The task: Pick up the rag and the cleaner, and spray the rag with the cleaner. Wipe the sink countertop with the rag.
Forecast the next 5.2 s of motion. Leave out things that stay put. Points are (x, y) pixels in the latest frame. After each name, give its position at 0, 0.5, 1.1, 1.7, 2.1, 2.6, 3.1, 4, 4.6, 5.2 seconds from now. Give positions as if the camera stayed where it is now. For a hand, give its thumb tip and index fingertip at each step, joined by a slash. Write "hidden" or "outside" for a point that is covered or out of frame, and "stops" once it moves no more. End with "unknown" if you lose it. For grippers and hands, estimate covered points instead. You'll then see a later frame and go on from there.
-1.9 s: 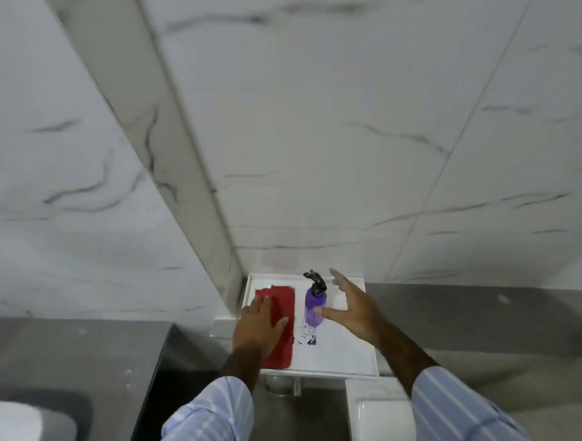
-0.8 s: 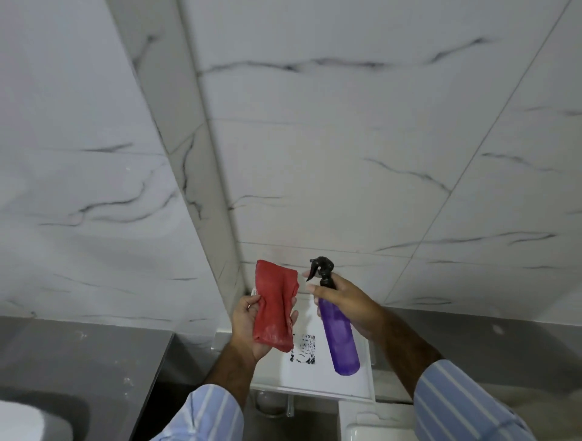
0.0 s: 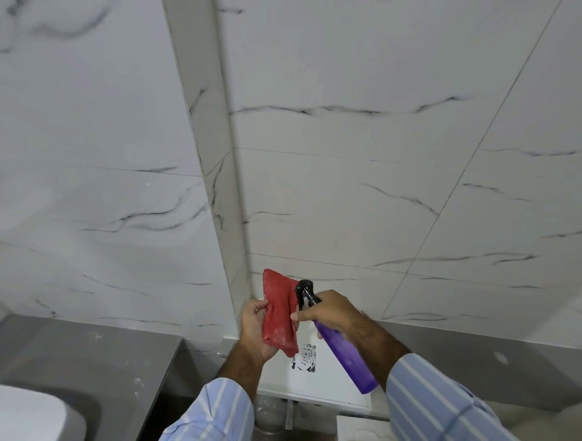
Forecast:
red rag: (280, 311) (278, 312) (275, 313) (264, 327) (259, 337) (197, 379) (79, 346) (83, 350) (123, 347) (140, 352)
purple spray bottle: (338, 341) (340, 344) (338, 346) (311, 323) (310, 322) (310, 322) hidden hidden hidden hidden
left hand: (270, 304)/(290, 302) (267, 304)/(290, 303) (263, 305)/(286, 304) (263, 322)/(278, 318) (258, 328)/(276, 325) (195, 374)/(227, 372) (35, 379)/(44, 369) outside outside outside
right hand: (291, 321)/(303, 317) (289, 331)/(299, 321) (287, 332)/(302, 324) (296, 314)/(300, 316) (300, 322)/(331, 298) (212, 330)/(212, 335) (101, 334)/(105, 320) (91, 355)/(81, 344) (103, 359)/(105, 340) (120, 360)/(123, 339)

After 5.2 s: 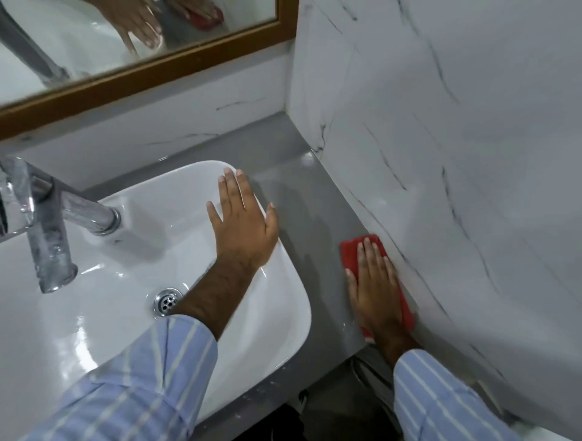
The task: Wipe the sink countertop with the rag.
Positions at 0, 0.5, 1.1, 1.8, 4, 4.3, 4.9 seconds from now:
red rag: (375, 286) (362, 274) (364, 312) (255, 387) outside (37, 428) outside
left hand: (267, 203)/(236, 173) (265, 203)/(234, 175) (253, 281)/(221, 246) outside/(8, 412) outside outside outside
right hand: (350, 272)/(364, 246) (338, 267)/(349, 240) (343, 298)/(363, 273) (233, 403)/(249, 365) outside outside/(15, 394) outside

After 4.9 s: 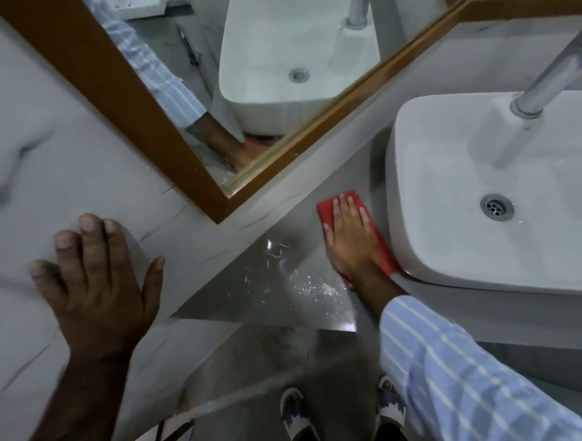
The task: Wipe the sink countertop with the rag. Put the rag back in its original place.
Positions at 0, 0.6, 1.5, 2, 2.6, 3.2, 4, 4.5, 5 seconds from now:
red rag: (356, 238) (303, 265) (247, 311) (383, 307) (392, 306) (312, 303) (326, 315) (535, 392) outside
left hand: (150, 255)/(95, 216) (154, 256)/(93, 219) (150, 256)/(89, 221) (155, 262)/(104, 229) (156, 257)/(102, 223) (161, 254)/(100, 219) (291, 315)/(287, 318) (472, 382)/(474, 368) outside
right hand: (328, 223)/(340, 199) (268, 259)/(278, 231) (224, 332)/(212, 302) (355, 299)/(374, 272) (358, 292)/(373, 263) (284, 325)/(273, 292) (360, 333)/(367, 341) outside outside

